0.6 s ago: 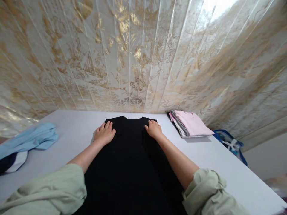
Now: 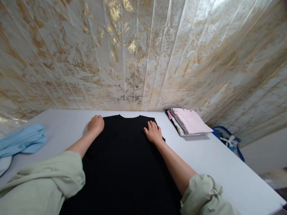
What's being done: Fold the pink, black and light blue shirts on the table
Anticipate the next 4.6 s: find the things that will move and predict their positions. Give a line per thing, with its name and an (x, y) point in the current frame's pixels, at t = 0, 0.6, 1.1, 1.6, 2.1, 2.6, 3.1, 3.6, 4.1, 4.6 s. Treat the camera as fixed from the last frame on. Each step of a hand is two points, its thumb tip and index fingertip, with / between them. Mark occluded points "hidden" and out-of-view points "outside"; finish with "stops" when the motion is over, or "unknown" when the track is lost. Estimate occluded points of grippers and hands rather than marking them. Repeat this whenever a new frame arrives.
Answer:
left hand: (103, 120)/(103, 121) (106, 121)/(106, 118) (113, 126)/(109, 120) (114, 123)/(109, 118) (120, 135)/(116, 126) (103, 144)/(101, 135) (99, 150)/(98, 141) (98, 128)/(99, 124) (112, 128)/(106, 122) (112, 128)/(106, 121)
right hand: (145, 128)/(149, 122) (145, 128)/(149, 122) (145, 129)/(148, 122) (143, 133)/(146, 124) (141, 140)/(144, 129) (157, 141)/(156, 132) unknown

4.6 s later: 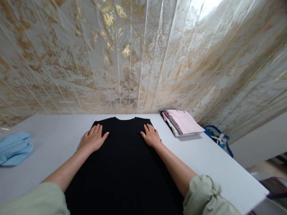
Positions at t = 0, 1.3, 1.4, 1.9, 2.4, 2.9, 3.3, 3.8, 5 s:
black T-shirt: (122, 159) (122, 159) (122, 159) (122, 159) (122, 159) (122, 159) (122, 159) (122, 159) (119, 167)
left hand: (107, 133)/(101, 126) (103, 126)/(98, 121) (103, 126)/(98, 121) (103, 125)/(98, 120) (103, 125)/(98, 120) (103, 125)/(98, 120) (103, 125)/(99, 120) (102, 125)/(101, 120) (79, 153)/(83, 151)
right hand: (141, 132)/(145, 125) (142, 129)/(144, 125) (144, 126)/(145, 122) (144, 126)/(147, 121) unknown

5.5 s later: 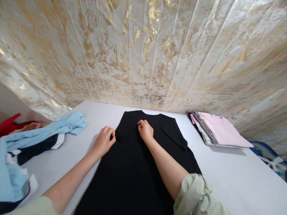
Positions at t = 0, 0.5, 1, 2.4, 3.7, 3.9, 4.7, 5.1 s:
left hand: (113, 136)/(114, 137) (116, 137)/(118, 138) (115, 140)/(120, 139) (119, 137)/(117, 140) (117, 133)/(112, 134) (118, 134)/(112, 134) (116, 140)/(114, 138) (125, 142)/(125, 136)
right hand: (140, 125)/(138, 125) (141, 125)/(138, 124) (142, 125)/(138, 123) (139, 127)/(137, 125) (164, 128)/(167, 121) (169, 130)/(171, 125) (121, 122)/(125, 119) (130, 119)/(130, 121)

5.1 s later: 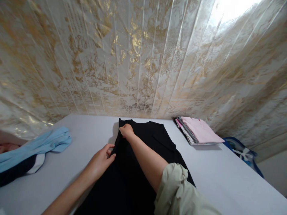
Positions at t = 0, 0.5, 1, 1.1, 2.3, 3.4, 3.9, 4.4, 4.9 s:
black T-shirt: (139, 162) (149, 162) (150, 168) (150, 169) (157, 173) (155, 172) (154, 172) (155, 173) (157, 172)
left hand: (116, 153)/(116, 147) (140, 155)/(141, 148) (131, 183)/(130, 176) (131, 186)/(132, 180) (119, 208)/(118, 213) outside outside/(150, 212) (148, 195)/(149, 194) (141, 201)/(141, 177)
right hand: (120, 130)/(120, 131) (136, 131)/(136, 131) (137, 136)/(138, 127) (138, 140)/(139, 130) (148, 169)/(148, 169) (146, 147)/(146, 148) (145, 150)/(145, 149) (148, 147)/(145, 148) (147, 151)/(145, 152)

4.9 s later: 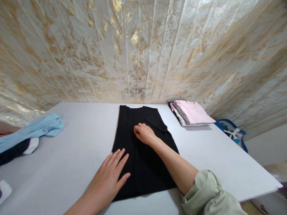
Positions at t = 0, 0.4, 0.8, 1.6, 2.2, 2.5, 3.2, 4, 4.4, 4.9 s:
black T-shirt: (142, 149) (142, 149) (142, 149) (142, 149) (141, 147) (140, 146) (141, 142) (136, 145) stops
left hand: (130, 172)/(130, 154) (139, 177)/(141, 164) (133, 185)/(139, 182) (140, 169)/(139, 150) (152, 144)/(149, 132) (153, 139)/(152, 133) (148, 115)/(152, 119) (134, 123)/(138, 120) (135, 127)/(138, 129) (141, 125)/(140, 126)
right hand: (137, 133)/(135, 134) (136, 139)/(135, 135) (144, 162)/(138, 158) (155, 157)/(148, 156) (165, 125)/(167, 127) (162, 126)/(166, 126) (150, 123)/(150, 118) (151, 144)/(148, 135) (142, 155)/(139, 143) (160, 172)/(155, 165)

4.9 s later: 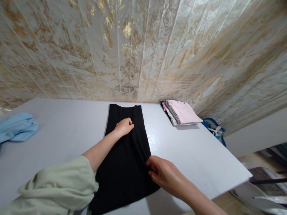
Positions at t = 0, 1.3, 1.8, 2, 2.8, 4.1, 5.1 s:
left hand: (132, 125)/(131, 126) (129, 191)/(133, 192) (133, 200)/(136, 195) (132, 199)/(140, 195) (127, 195)/(131, 189) (134, 144)/(135, 133) (120, 134)/(120, 126)
right hand: (152, 174)/(147, 168) (162, 192)/(151, 182) (160, 191)/(155, 188) (160, 189)/(155, 187) (139, 193)/(135, 187) (140, 152)/(143, 139) (128, 138)/(128, 127)

